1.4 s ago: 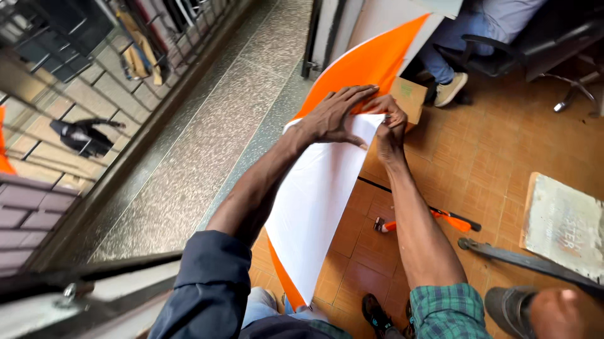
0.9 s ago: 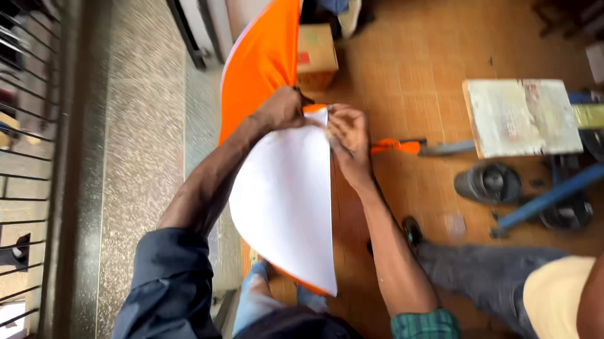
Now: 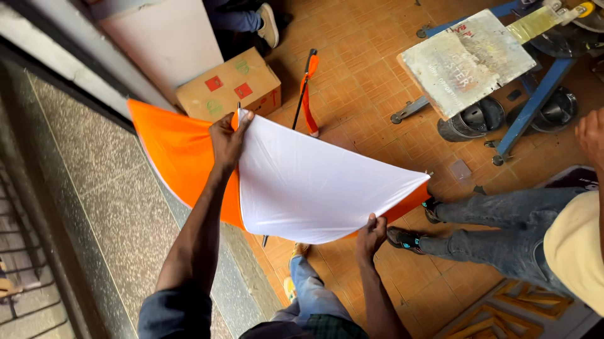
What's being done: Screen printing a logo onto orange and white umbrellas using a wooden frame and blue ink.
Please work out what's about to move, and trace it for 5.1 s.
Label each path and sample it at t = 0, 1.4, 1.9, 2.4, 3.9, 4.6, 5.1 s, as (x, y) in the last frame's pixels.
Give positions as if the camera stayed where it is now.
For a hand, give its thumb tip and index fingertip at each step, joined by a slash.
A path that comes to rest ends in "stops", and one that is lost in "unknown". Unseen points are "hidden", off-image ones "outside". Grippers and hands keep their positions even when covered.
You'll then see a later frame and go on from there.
orange and white umbrella: (278, 174) (364, 103) (393, 90) (386, 95) (390, 92) (385, 98) (385, 98)
left hand: (252, 110)/(242, 132) (333, 74)/(330, 77) (368, 56)/(377, 41) (379, 62)/(388, 50) (385, 53)/(389, 50) (379, 62)/(388, 52) (381, 63)/(390, 50)
right hand: (373, 218)/(372, 223) (396, 172)/(396, 173) (420, 143)/(449, 135) (431, 143)/(449, 137) stops

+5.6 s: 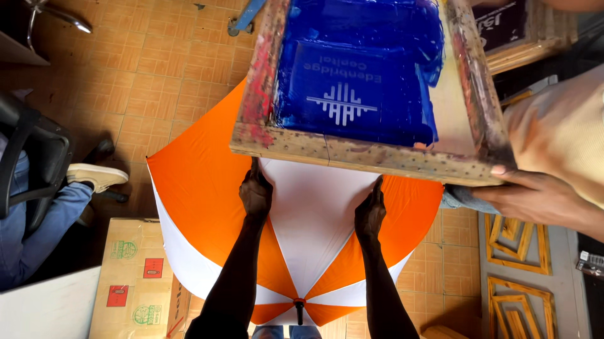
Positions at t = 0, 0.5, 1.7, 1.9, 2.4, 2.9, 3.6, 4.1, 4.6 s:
left hand: (257, 172)/(254, 156) (260, 176)/(260, 180) (262, 185)/(259, 170) (263, 183)/(258, 173) (262, 184)/(259, 170) (262, 185)/(259, 168) (263, 185)/(261, 171) stops

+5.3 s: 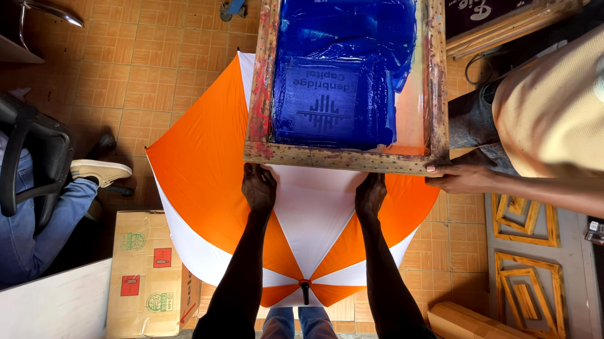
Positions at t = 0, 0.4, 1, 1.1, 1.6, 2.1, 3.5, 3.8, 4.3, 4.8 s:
orange and white umbrella: (297, 196) (298, 194) (299, 191) (301, 188) (303, 183) (307, 171) (302, 160) (286, 147) (310, 185) (307, 177)
left hand: (260, 171)/(257, 156) (260, 171)/(255, 155) (254, 169)/(243, 146) (256, 171)/(246, 146) (255, 170)/(245, 149) (251, 169)/(242, 146) (311, 189)/(317, 168) (289, 196)/(288, 175) (222, 196)/(214, 182) (312, 194)/(315, 173)
right hand: (374, 175)/(375, 162) (375, 174)/(377, 164) (373, 172)/(378, 162) (372, 174)/(378, 163) (378, 177)/(386, 163) (384, 178)/(392, 163) (400, 217)/(429, 229) (409, 210)/(411, 208) (352, 183)/(359, 162) (314, 177)/(317, 159)

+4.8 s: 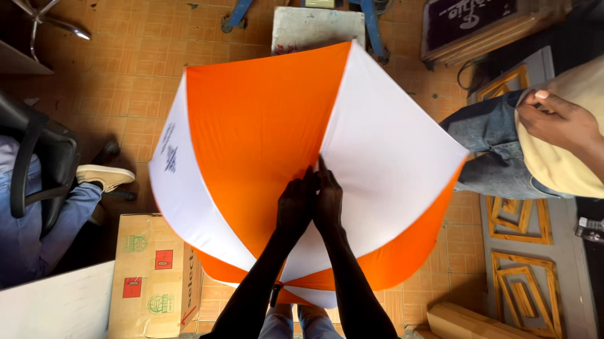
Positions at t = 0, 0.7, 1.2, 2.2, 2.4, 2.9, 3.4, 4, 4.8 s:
orange and white umbrella: (304, 174) (261, 170) (254, 163) (302, 190) (302, 189) (300, 187) (300, 189) (294, 186) (301, 185)
left hand: (310, 190)/(311, 171) (295, 194)/(292, 169) (271, 199)/(265, 175) (261, 191)/(253, 171) (261, 188)/(253, 168) (257, 186)/(251, 166) (261, 187)/(252, 161) (251, 185)/(240, 159) (267, 187)/(258, 161)
right hand: (311, 174)/(314, 157) (392, 199)/(394, 196) (387, 189)/(401, 166) (370, 189)/(377, 166) (370, 187)/(377, 166) (368, 188)/(376, 164) (367, 186)/(374, 164) (364, 185)/(369, 159) (374, 185)/(378, 163)

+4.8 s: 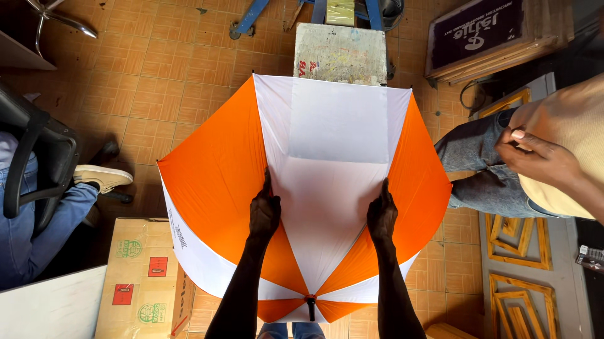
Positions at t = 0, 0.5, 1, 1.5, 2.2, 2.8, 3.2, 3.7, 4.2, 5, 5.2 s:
orange and white umbrella: (308, 198) (313, 195) (322, 197) (319, 197) stops

